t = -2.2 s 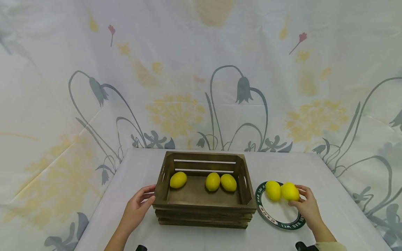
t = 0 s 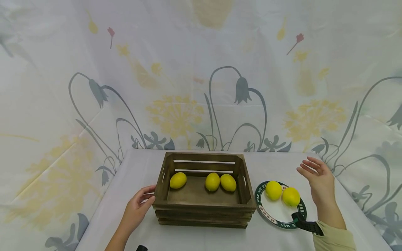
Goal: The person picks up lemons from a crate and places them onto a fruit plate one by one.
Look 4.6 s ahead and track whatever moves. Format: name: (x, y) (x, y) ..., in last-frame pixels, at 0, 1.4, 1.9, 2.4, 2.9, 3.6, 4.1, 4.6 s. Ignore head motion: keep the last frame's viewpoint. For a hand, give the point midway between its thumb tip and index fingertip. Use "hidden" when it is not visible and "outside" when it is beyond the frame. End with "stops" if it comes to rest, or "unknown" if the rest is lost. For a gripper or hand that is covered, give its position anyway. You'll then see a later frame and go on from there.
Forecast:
yellow lemon: (212, 182) (212, 182) (212, 182) (212, 182) (212, 182) (212, 182) (208, 185) (205, 193)
right hand: (302, 161) (264, 140) (247, 138) (230, 142) (218, 154) (213, 171) (210, 184) (206, 191)

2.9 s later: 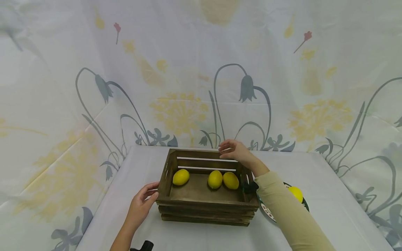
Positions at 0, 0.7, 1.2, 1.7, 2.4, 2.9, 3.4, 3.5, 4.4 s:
yellow lemon: (215, 180) (215, 180) (210, 183) (208, 190) (195, 173) (193, 158) (200, 148) (202, 147) (225, 151)
right hand: (221, 152) (216, 169) (212, 182) (209, 189) (196, 171) (195, 156) (202, 145) (204, 144) (227, 150)

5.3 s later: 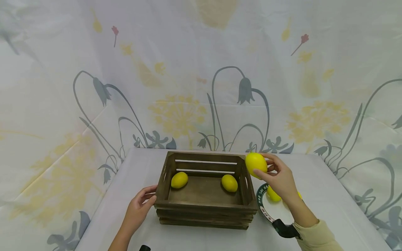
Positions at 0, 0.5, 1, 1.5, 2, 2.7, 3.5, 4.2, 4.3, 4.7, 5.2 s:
yellow lemon: (256, 165) (268, 171) (271, 186) (268, 197) (269, 201) stops
right hand: (258, 163) (270, 170) (273, 185) (270, 196) (272, 198) (284, 186) (278, 165) (257, 153) (255, 152) (240, 151) (223, 164)

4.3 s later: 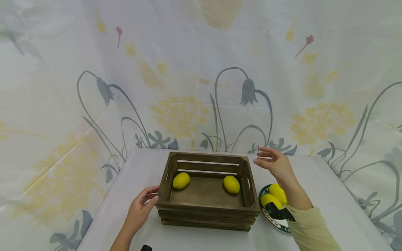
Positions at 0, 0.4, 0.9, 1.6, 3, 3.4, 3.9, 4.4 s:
yellow lemon: (231, 185) (231, 185) (231, 185) (231, 184) (193, 181) (195, 188) (189, 177) (184, 164)
right hand: (258, 154) (243, 152) (225, 165) (221, 178) (197, 180) (195, 187) (189, 176) (186, 163)

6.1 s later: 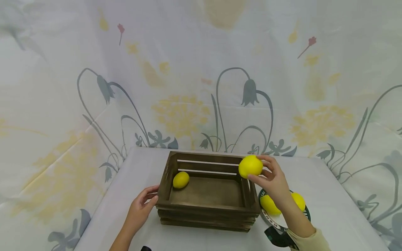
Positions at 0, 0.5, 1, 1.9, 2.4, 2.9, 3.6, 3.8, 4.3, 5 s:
yellow lemon: (251, 167) (272, 187) (286, 200) (290, 215) stops
right hand: (254, 166) (275, 184) (287, 196) (291, 210) (297, 208) (304, 197) (301, 180) (300, 176) (290, 164) (259, 152)

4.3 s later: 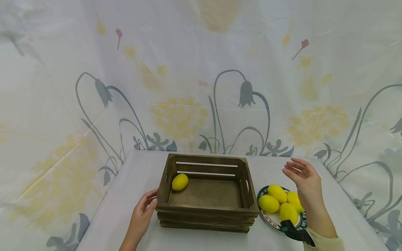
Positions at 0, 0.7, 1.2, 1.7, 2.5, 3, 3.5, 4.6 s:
yellow lemon: (180, 182) (180, 182) (180, 182) (180, 182) (180, 182) (180, 182) (180, 181) (186, 189)
right hand: (287, 163) (257, 152) (235, 150) (213, 156) (196, 174) (193, 178) (186, 181) (188, 191)

